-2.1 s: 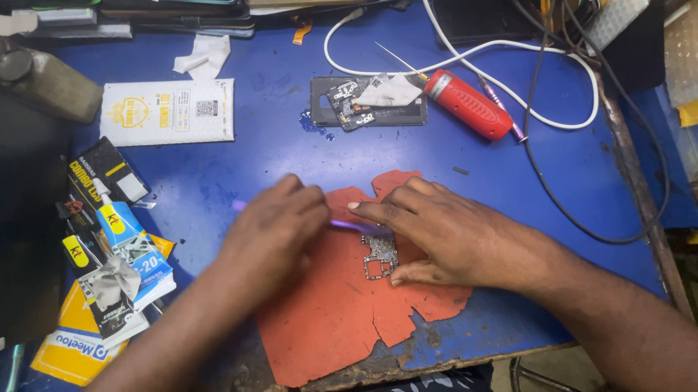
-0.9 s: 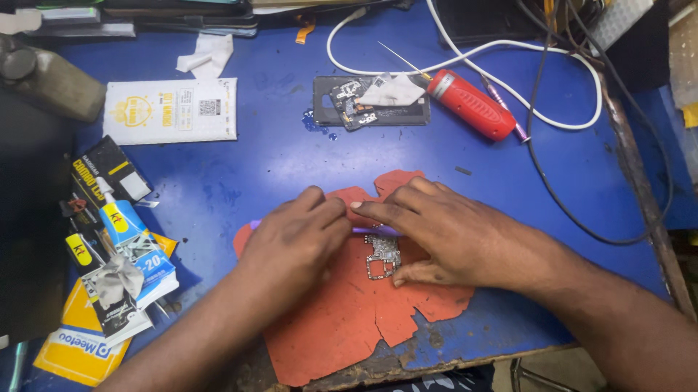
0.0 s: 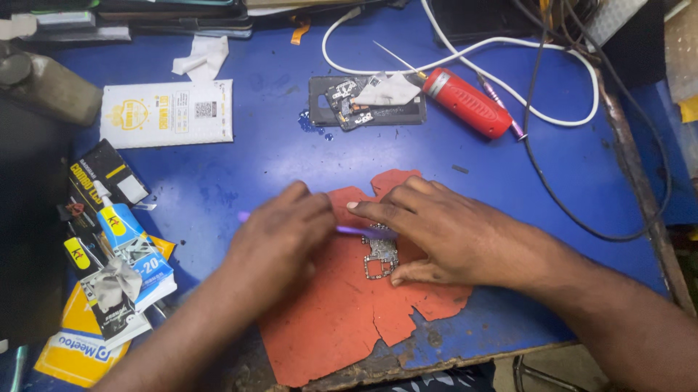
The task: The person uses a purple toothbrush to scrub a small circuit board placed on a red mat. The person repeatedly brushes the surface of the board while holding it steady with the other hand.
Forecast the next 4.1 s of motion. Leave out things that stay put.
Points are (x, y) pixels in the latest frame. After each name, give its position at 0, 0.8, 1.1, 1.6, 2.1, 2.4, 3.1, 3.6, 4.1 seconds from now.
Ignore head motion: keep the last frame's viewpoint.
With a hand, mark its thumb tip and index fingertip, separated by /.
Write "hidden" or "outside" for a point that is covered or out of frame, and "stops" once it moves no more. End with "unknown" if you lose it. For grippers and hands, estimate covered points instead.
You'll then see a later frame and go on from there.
purple toothbrush: (318, 226) (312, 223) (313, 223) (330, 239) (321, 231) (323, 230) (330, 236) (317, 224) (310, 218)
left hand: (307, 247)/(331, 231) (297, 251)/(317, 234) (299, 253)/(321, 234) (323, 252)/(333, 241) (324, 250)/(330, 240) (320, 256)/(336, 239) (324, 246)/(332, 234) (309, 251)/(324, 233) (305, 250)/(323, 228)
right hand: (399, 287)/(355, 206) (400, 288)/(357, 208) (400, 290)/(355, 206) (403, 289)/(355, 205) (407, 289)/(354, 209) (401, 290)/(351, 209) (412, 276)/(351, 206) stops

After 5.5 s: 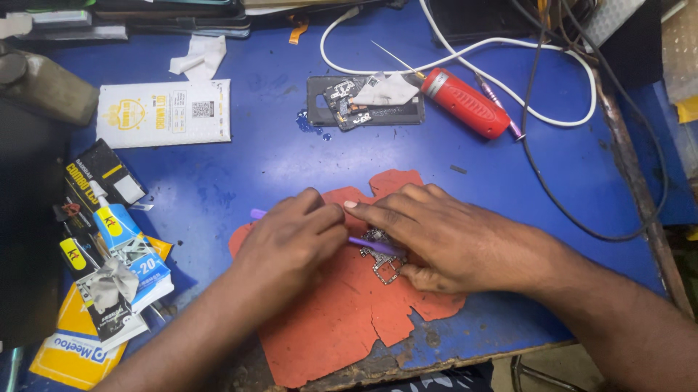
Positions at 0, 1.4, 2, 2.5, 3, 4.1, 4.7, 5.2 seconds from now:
purple toothbrush: (328, 234) (309, 219) (315, 224) (322, 230) (309, 220) (327, 236) (326, 233) (309, 219)
left hand: (318, 251)/(330, 238) (304, 253)/(318, 232) (308, 246)/(325, 233) (310, 247)/(336, 233) (302, 254)/(319, 233) (318, 244)/(327, 236) (318, 246)/(327, 236) (306, 251)/(319, 231)

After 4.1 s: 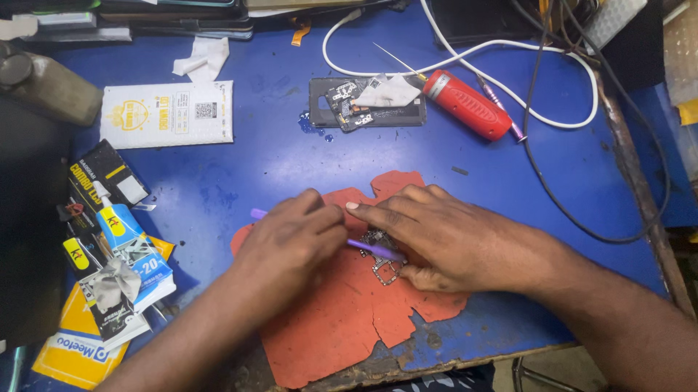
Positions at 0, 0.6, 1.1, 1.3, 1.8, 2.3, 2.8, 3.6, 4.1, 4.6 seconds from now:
purple toothbrush: (328, 236) (327, 234) (310, 219) (325, 228) (314, 221) (322, 225) (310, 219) (327, 233) (306, 216) (325, 230)
left hand: (319, 244)/(328, 237) (319, 246)/(328, 237) (307, 251)/(320, 231) (315, 248)/(329, 237) (311, 250)/(324, 232) (311, 248)/(330, 231) (301, 246)/(315, 232) (317, 245)/(326, 236) (302, 248)/(316, 226) (308, 250)/(328, 236)

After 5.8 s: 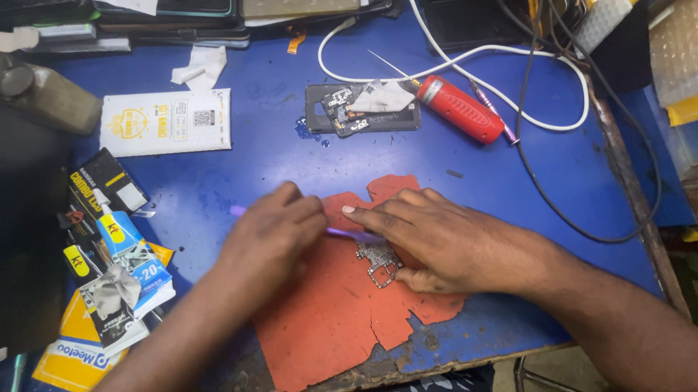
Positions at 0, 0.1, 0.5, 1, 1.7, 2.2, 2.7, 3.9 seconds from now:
purple toothbrush: (310, 226) (326, 241) (321, 238) (302, 225) (305, 225) (324, 242) (303, 224) (320, 237)
left hand: (301, 256)/(319, 235) (318, 252)/(328, 243) (307, 256)/(325, 243) (294, 253)/(312, 235) (303, 261)/(316, 237) (313, 259)/(329, 246) (299, 254)/(313, 234) (308, 256)/(324, 243)

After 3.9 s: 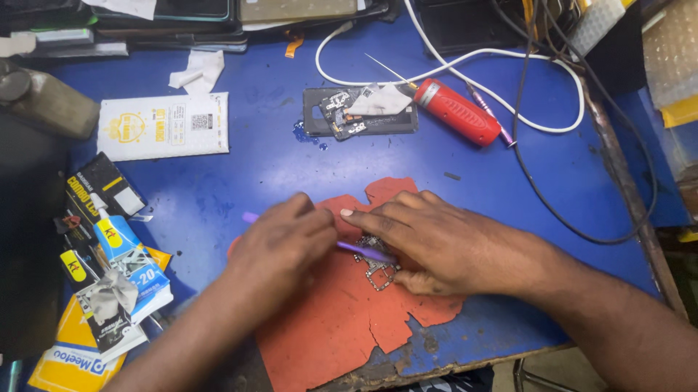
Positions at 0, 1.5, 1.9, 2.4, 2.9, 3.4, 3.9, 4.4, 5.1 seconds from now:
purple toothbrush: (320, 238) (306, 228) (319, 240) (299, 227) (309, 236) (322, 247) (311, 235) (306, 233) (321, 244)
left hand: (308, 257)/(324, 244) (297, 255)/(314, 237) (310, 253)/(318, 247) (288, 253)/(305, 239) (301, 265)/(317, 245) (304, 258)/(325, 245) (302, 266)/(318, 244) (298, 269)/(311, 245) (311, 256)/(321, 247)
right hand: (403, 286)/(347, 215) (403, 286)/(347, 213) (401, 286)/(345, 211) (395, 300)/(347, 216) stops

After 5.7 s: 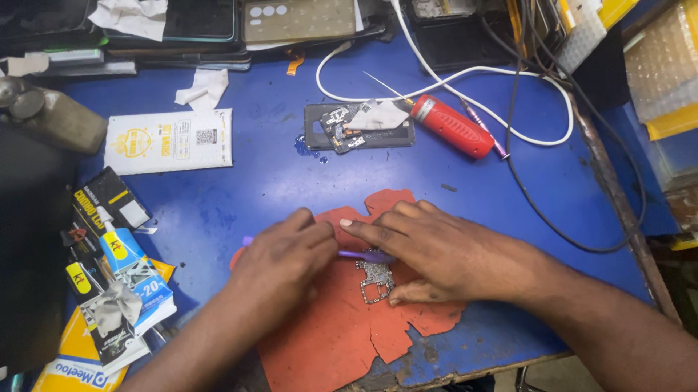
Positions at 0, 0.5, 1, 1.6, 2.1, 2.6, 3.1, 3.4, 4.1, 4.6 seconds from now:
purple toothbrush: (320, 250) (319, 249) (308, 240) (313, 241) (324, 253) (325, 254) (307, 242) (310, 243) (321, 253) (306, 241)

